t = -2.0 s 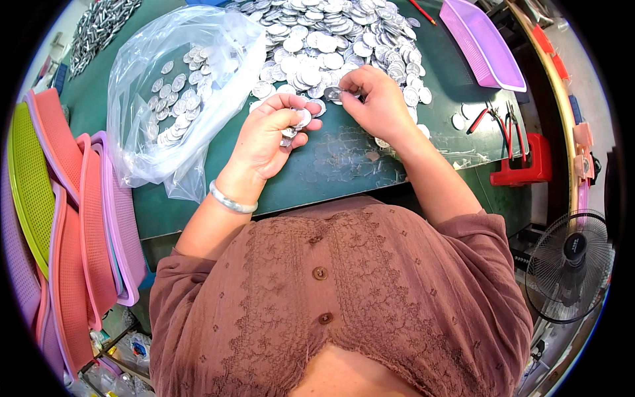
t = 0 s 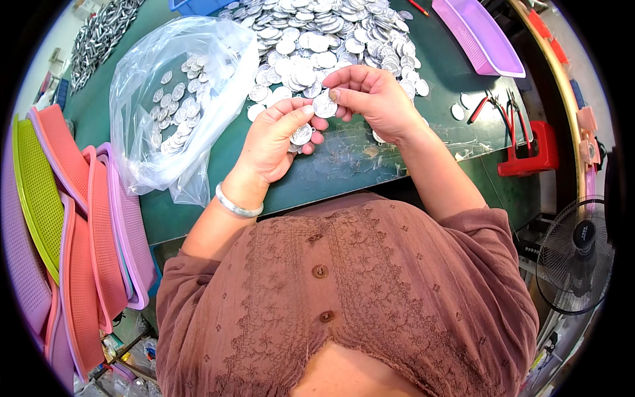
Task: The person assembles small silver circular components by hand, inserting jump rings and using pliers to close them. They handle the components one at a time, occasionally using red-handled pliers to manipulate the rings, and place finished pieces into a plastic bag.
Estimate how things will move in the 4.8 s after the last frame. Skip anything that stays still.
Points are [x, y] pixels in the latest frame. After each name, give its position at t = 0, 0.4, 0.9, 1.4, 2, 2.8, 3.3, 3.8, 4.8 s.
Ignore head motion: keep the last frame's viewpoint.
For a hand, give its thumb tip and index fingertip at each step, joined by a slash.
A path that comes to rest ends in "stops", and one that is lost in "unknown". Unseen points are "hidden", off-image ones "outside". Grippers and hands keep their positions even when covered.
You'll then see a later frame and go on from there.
bunch of silver medallions: [300, 136] [297, 134] [291, 131] [292, 132] [295, 135] [298, 135] [296, 133] [290, 125] [295, 123]
round silver medallion: [324, 105] [310, 112] [302, 108] [304, 108] [306, 111] [314, 101] [315, 95] [325, 90] [326, 94]
left hand: [308, 110]/[313, 105] [300, 104]/[319, 104] [289, 98]/[317, 108] [289, 99]/[316, 109] [296, 101]/[313, 114] [296, 96]/[317, 114] [300, 103]/[313, 109] [278, 91]/[313, 94] [276, 97]/[316, 87]
right hand: [333, 94]/[326, 87] [336, 97]/[319, 91] [339, 98]/[326, 88] [331, 108]/[321, 100] [316, 107]/[308, 104] [328, 101]/[327, 99] [332, 96]/[332, 96] [340, 90]/[339, 92] unknown

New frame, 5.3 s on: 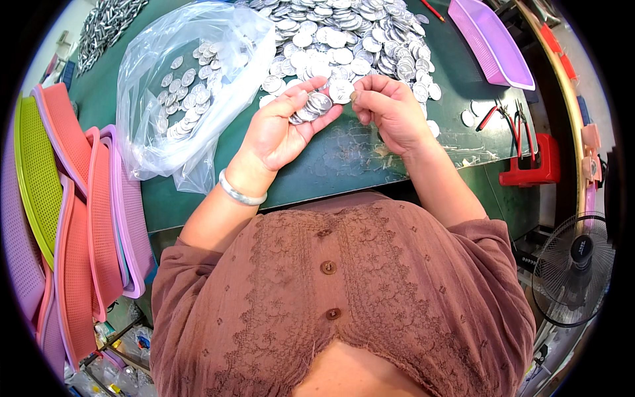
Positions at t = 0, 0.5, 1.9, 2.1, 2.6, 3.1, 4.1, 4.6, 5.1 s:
bunch of silver medallions: [312, 107] [306, 104] [300, 112] [222, 73] hidden hidden hidden hidden hidden
round silver medallion: [341, 91] [341, 93] [359, 86] hidden hidden hidden hidden hidden hidden
bunch of silver medallions: hidden hidden hidden hidden hidden hidden [337, 106] [323, 100] [314, 100]
left hand: [304, 93]/[325, 82] [290, 82]/[323, 80] [300, 99]/[306, 92] [218, 64]/[226, 46] [233, 76]/[230, 59] [341, 80]/[338, 62] [338, 92]/[350, 92] [328, 94]/[336, 82] [319, 86]/[328, 80]
right hand: [358, 95]/[354, 94] [357, 95]/[355, 95] [367, 84]/[366, 84] [370, 71]/[379, 65] [365, 69]/[369, 66] [360, 80]/[360, 68] [356, 76]/[348, 73] [360, 90]/[358, 70] [356, 74]/[355, 69]

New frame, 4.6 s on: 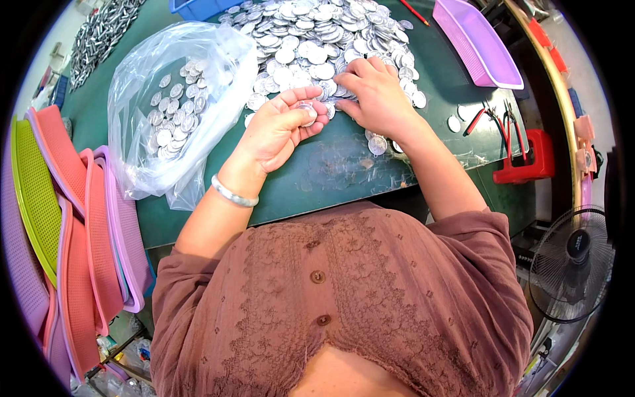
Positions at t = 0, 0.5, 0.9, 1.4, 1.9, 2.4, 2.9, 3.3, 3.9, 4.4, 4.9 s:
bunch of silver medallions: [307, 115] [298, 115] [299, 116] [287, 100] [284, 114] [289, 115] [288, 114] [284, 113] [295, 116] [293, 116] [290, 116]
left hand: [311, 109]/[319, 96] [302, 101]/[311, 94] [304, 98]/[309, 95] [289, 94]/[292, 83] [293, 97]/[296, 88] [295, 98]/[300, 89] [294, 99]/[296, 90] [290, 95]/[297, 92] [302, 102]/[301, 94] [297, 101]/[298, 94] [292, 90]/[304, 91]
right hand: [344, 102]/[341, 83] [340, 87]/[339, 82] [328, 93]/[327, 92] [326, 101]/[326, 87] [332, 92]/[333, 90] [327, 97]/[327, 89] [323, 101]/[317, 92] [317, 92]/[316, 88] [326, 77]/[322, 62] [319, 77]/[315, 67] [324, 76]/[318, 69]

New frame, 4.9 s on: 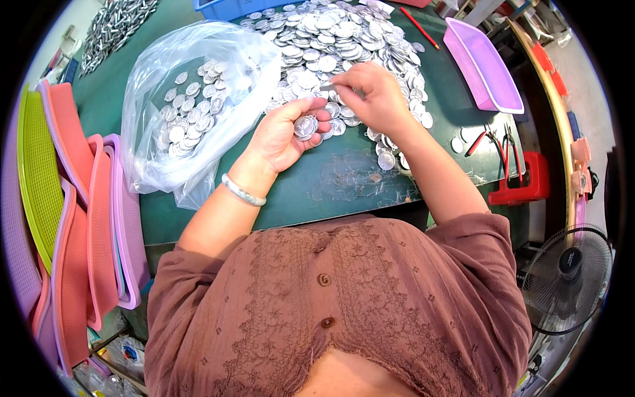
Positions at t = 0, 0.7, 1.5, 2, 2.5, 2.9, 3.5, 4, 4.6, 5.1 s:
bunch of silver medallions: [306, 126] [306, 126] [311, 134] [311, 134] [315, 137] [312, 131] [312, 135] [310, 135] [309, 131] [313, 127]
round silver medallion: hidden hidden [332, 99] [329, 100] [330, 109] [317, 119] hidden hidden hidden hidden
round silver medallion: hidden hidden hidden hidden hidden hidden [330, 100] [327, 104] [346, 107] [350, 102]
left hand: [310, 102]/[321, 104] [311, 101]/[318, 106] [318, 106]/[327, 111] [320, 108]/[316, 108] [325, 110]/[327, 110] [318, 110]/[318, 111] [320, 107]/[323, 106] [318, 106]/[319, 108] [310, 103]/[322, 107] [300, 99]/[330, 95]
right hand: [342, 91]/[336, 84] [334, 75]/[333, 58] [340, 97]/[329, 92] [352, 102]/[343, 95] [345, 107]/[336, 98] [354, 94]/[351, 84] [341, 99]/[339, 94] [349, 103]/[338, 94] [356, 101]/[346, 93] [360, 101]/[354, 93]

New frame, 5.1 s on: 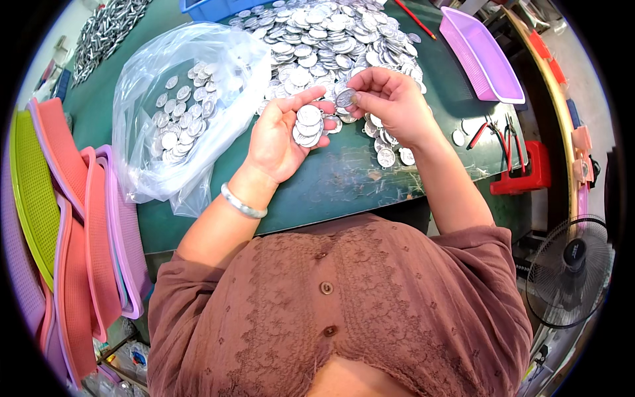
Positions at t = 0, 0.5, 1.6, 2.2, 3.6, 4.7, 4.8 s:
bunch of silver medallions: [308, 126] [308, 127] [318, 134] [316, 130] [304, 128] stops
round silver medallion: [345, 98] [316, 116] hidden hidden hidden hidden hidden
left hand: [293, 98]/[324, 91] [289, 97]/[322, 91] [324, 123]/[333, 100] [324, 116]/[331, 103] [321, 113]/[325, 113] [322, 116]/[328, 119] [323, 116]/[328, 120]
right hand: [356, 96]/[349, 89] [335, 128]/[330, 122] [343, 114]/[338, 111] [340, 117]/[340, 107] unknown

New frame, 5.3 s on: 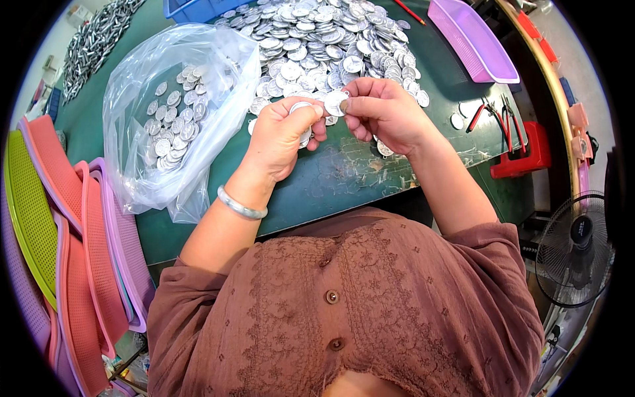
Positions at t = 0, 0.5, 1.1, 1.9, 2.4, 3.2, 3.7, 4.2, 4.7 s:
bunch of silver medallions: [303, 123] [304, 121] [311, 120] [318, 124] [319, 128] [310, 140] stops
round silver medallion: [336, 103] [333, 106] [345, 100] [341, 115] [336, 117] [344, 114] [348, 119] [345, 114] [342, 113]
left hand: [318, 109]/[325, 112] [324, 110]/[326, 111] [322, 113]/[332, 97] [331, 118]/[335, 102] [328, 117]/[336, 102] [319, 109]/[328, 111] [323, 113]/[328, 115] stops
right hand: [346, 104]/[343, 105] [343, 108]/[339, 110] [356, 98]/[353, 98] [349, 112]/[343, 110] [344, 113]/[338, 111] [351, 112]/[346, 109] [352, 117]/[348, 113] [355, 115]/[350, 104] [358, 114]/[353, 107]

